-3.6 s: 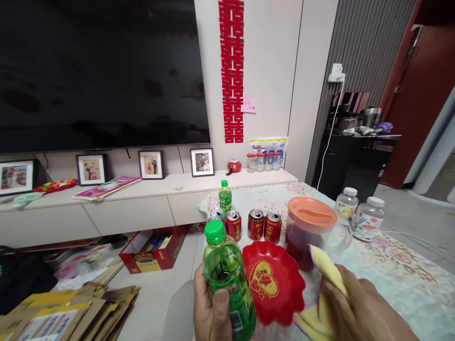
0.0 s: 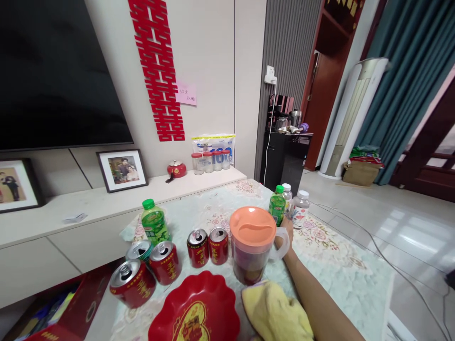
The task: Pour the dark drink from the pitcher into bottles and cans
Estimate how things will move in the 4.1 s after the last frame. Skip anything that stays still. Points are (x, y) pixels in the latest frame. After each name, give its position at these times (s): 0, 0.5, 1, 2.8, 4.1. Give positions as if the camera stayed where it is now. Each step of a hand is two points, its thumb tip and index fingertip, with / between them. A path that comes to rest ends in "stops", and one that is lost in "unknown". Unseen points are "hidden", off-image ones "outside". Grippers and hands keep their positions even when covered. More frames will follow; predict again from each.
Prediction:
green plastic bottle: (155, 225) (155, 225) (155, 225) (189, 314) (182, 318)
green bottle cap: (149, 204) (149, 204) (149, 204) (182, 292) (164, 310)

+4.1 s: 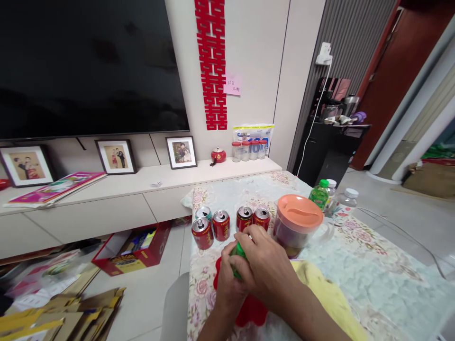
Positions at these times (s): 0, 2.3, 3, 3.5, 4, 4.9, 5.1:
green bottle cap: (240, 248) (277, 321) stops
left hand: (247, 260)/(237, 244) (252, 268)/(234, 245) stops
right hand: (241, 254)/(235, 248) (322, 277)/(319, 275) (334, 223)/(328, 234) (334, 223)/(329, 235) (334, 223)/(324, 233) stops

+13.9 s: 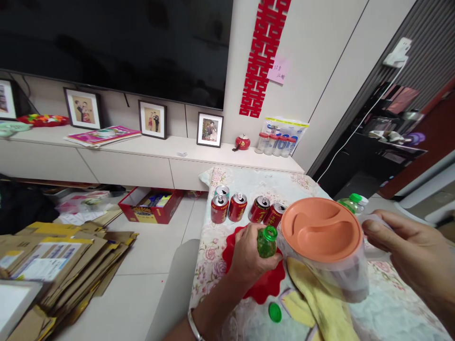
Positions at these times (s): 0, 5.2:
clear pitcher with orange lid: (327, 248) (332, 240)
right hand: (358, 218)/(368, 236) (337, 211)/(356, 229)

